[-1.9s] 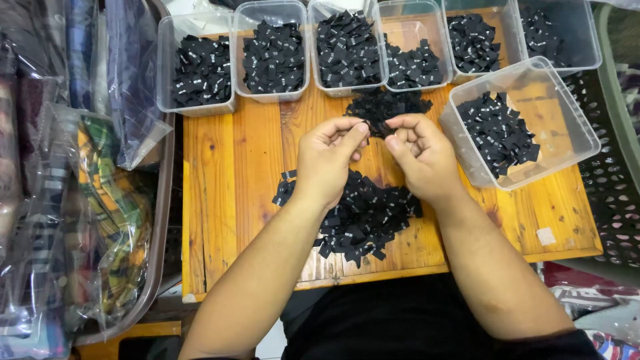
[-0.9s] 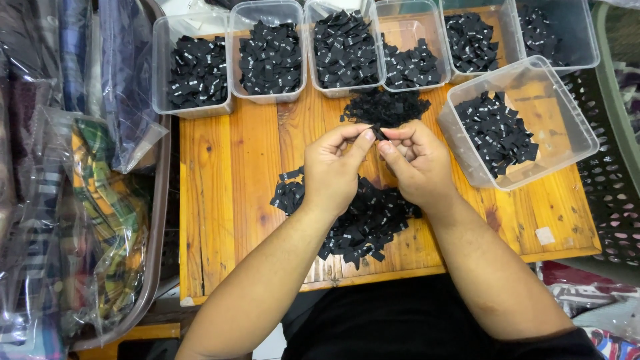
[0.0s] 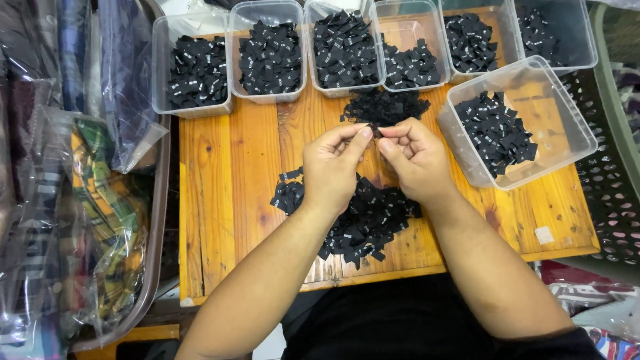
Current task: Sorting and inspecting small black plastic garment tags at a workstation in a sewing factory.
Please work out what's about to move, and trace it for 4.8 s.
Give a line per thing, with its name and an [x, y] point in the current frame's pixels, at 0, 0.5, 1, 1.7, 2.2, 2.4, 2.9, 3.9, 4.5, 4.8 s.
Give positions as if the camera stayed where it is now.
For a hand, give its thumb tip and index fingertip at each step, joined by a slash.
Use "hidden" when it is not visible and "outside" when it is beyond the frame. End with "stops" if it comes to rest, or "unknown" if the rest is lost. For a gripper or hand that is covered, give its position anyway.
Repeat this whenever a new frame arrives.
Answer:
small metal thread snips: [380, 134] [380, 134] [378, 135] [380, 133] [378, 135] [378, 135] [414, 131] [541, 116] [450, 147] [403, 161]
left hand: [367, 130]/[368, 123] [368, 131]/[368, 121] [363, 130]/[364, 123] [364, 132]/[366, 124] [364, 131]/[365, 123] [363, 130]/[365, 124] [370, 139]/[374, 124] [342, 133]/[351, 121] [305, 167]/[311, 158] [314, 168]/[315, 166]
right hand: [386, 142]/[383, 133] [385, 142]/[384, 132] [383, 141]/[381, 132] [387, 138]/[381, 131] [382, 143]/[380, 134] [381, 139]/[378, 132] [393, 132]/[395, 123] [508, 103]/[503, 111] [427, 134]/[430, 106] [379, 158]/[377, 139]

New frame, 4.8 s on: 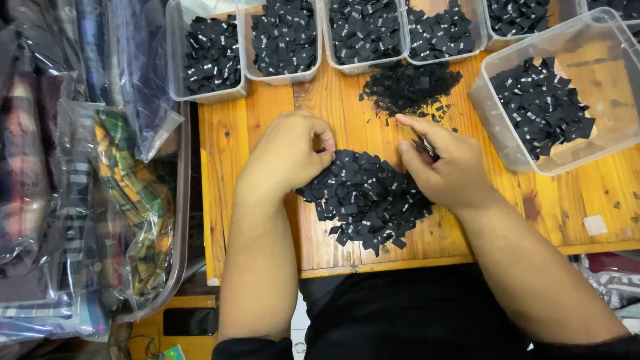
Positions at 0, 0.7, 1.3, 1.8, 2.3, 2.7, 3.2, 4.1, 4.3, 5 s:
small metal thread snips: [427, 148] [438, 147] [431, 130] [422, 133] [416, 137] [415, 135] [406, 125] [406, 124] [405, 124] [420, 110]
small black garment tag: hidden [399, 158] [398, 122] [402, 122] [409, 129] [410, 130] [401, 121] [402, 122] [402, 122] [386, 119]
left hand: [330, 157]/[331, 154] [397, 167]/[397, 155] [396, 126]/[395, 113] [398, 125]/[400, 117] [412, 136]/[412, 129] [409, 137]/[412, 130] [397, 121]/[398, 115] [398, 124]/[401, 120] [398, 124]/[401, 119] [389, 123]/[388, 113]
right hand: [400, 145]/[397, 124] [403, 158]/[405, 151] [442, 134]/[418, 115] [424, 139]/[423, 120] [421, 145]/[421, 131] [421, 144]/[420, 133] [408, 133]/[405, 125] [410, 132]/[408, 124] [410, 131]/[406, 125] [424, 118]/[421, 105]

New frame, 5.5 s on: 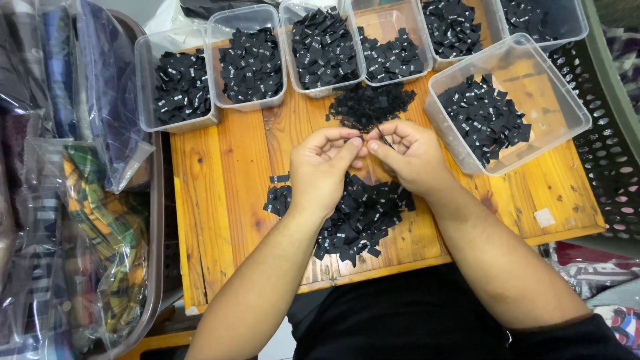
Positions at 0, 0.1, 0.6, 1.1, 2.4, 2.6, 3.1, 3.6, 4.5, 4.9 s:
small metal thread snips: [386, 139] [385, 140] [388, 140] [375, 137] [371, 140] [373, 133] [403, 131] [420, 139] [527, 117] [408, 152]
small black garment tag: [364, 138] [364, 140] [367, 141] [359, 133] [363, 137] [362, 135] [371, 140] [380, 144] [500, 108] hidden
left hand: [360, 141]/[358, 131] [361, 142]/[359, 133] [363, 145]/[362, 136] [354, 136]/[356, 129] [358, 137]/[359, 131] [358, 139]/[359, 131] [366, 142]/[366, 132] [357, 151]/[353, 164] [301, 132]/[308, 122] [270, 187]/[280, 179]
right hand: [370, 144]/[369, 134] [372, 146]/[371, 136] [372, 142]/[371, 136] [379, 145]/[375, 132] [375, 146]/[373, 140] [381, 136]/[375, 128] [375, 140]/[376, 136] [390, 144]/[392, 142] [495, 112]/[506, 107] [380, 153]/[377, 142]

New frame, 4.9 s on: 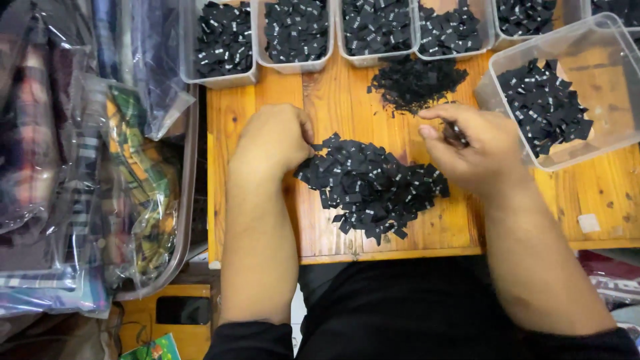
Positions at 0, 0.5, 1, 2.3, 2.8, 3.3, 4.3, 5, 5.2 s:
small metal thread snips: [456, 132] [439, 130] [425, 146] [455, 122] [416, 115] [414, 119] [410, 117] [409, 111] [423, 100]
small black garment tag: hidden [322, 139] [385, 153] [412, 123] [399, 106] [405, 111] [405, 112] [401, 108] [399, 108]
left hand: [300, 154]/[311, 147] [314, 149]/[312, 139] [375, 164]/[384, 147] [410, 128]/[412, 114] [393, 110]/[394, 103] [403, 116]/[402, 107] [402, 113]/[404, 108] [395, 108]/[397, 107] [393, 110]/[401, 105]
right hand: [424, 130]/[422, 118] [413, 130]/[408, 123] [390, 156]/[392, 156] [415, 126]/[417, 118] [424, 126]/[416, 108] [420, 128]/[418, 114] [416, 124]/[414, 113] [415, 111]/[412, 111] [431, 100]/[425, 98]

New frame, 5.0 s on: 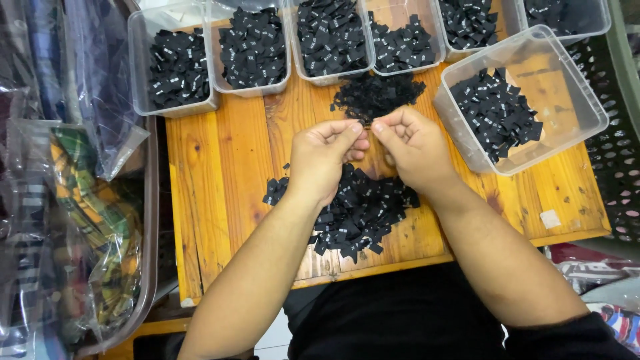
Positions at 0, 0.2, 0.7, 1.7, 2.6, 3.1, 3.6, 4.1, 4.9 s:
small metal thread snips: [373, 126] [385, 114] [395, 124] [403, 135] [387, 125] [372, 131] [372, 131] [369, 129] [407, 135]
small black garment tag: [364, 124] [363, 124] [364, 124] [370, 134] [360, 124] [363, 123] [365, 127] [363, 125] [375, 136]
left hand: [359, 125]/[361, 123] [357, 126]/[364, 121] [358, 129]/[360, 122] [366, 132]/[361, 122] [357, 125]/[358, 118] [358, 124]/[358, 116] [362, 131]/[360, 123] [359, 127]/[358, 120] [375, 147]/[370, 116]
right hand: [378, 126]/[376, 125] [392, 114]/[387, 112] [381, 126]/[382, 115] [374, 141]/[376, 130] [399, 127]/[387, 115] [377, 142]/[372, 131] [377, 140]/[373, 133] [374, 137]/[370, 132] [383, 129]/[383, 123]

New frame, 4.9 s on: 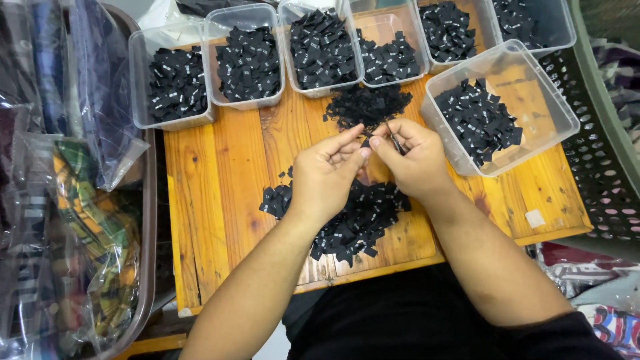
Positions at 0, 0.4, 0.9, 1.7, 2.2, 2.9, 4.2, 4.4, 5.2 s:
small metal thread snips: [396, 142] [510, 124] [521, 119] [391, 170] [382, 182] [398, 151] [394, 144] [395, 139] [406, 139]
small black garment tag: [366, 143] [480, 112] hidden hidden hidden hidden hidden hidden hidden
small black garment tag: hidden hidden hidden hidden [350, 175] [367, 149] [359, 139] [361, 144] [373, 138]
left hand: [366, 153]/[360, 125] [298, 150]/[301, 139] [257, 171]/[272, 171] [269, 194]/[264, 176] [347, 182]/[355, 157] [350, 150]/[357, 138] [355, 138]/[359, 131] [357, 140]/[348, 131] [370, 145]/[374, 134]
right hand: [374, 137]/[373, 131] [484, 120]/[483, 113] [508, 106]/[499, 85] [372, 156]/[361, 158] [352, 187]/[355, 172] [373, 149]/[372, 147] [372, 143]/[368, 140] [380, 138]/[376, 123] [380, 139]/[381, 134]

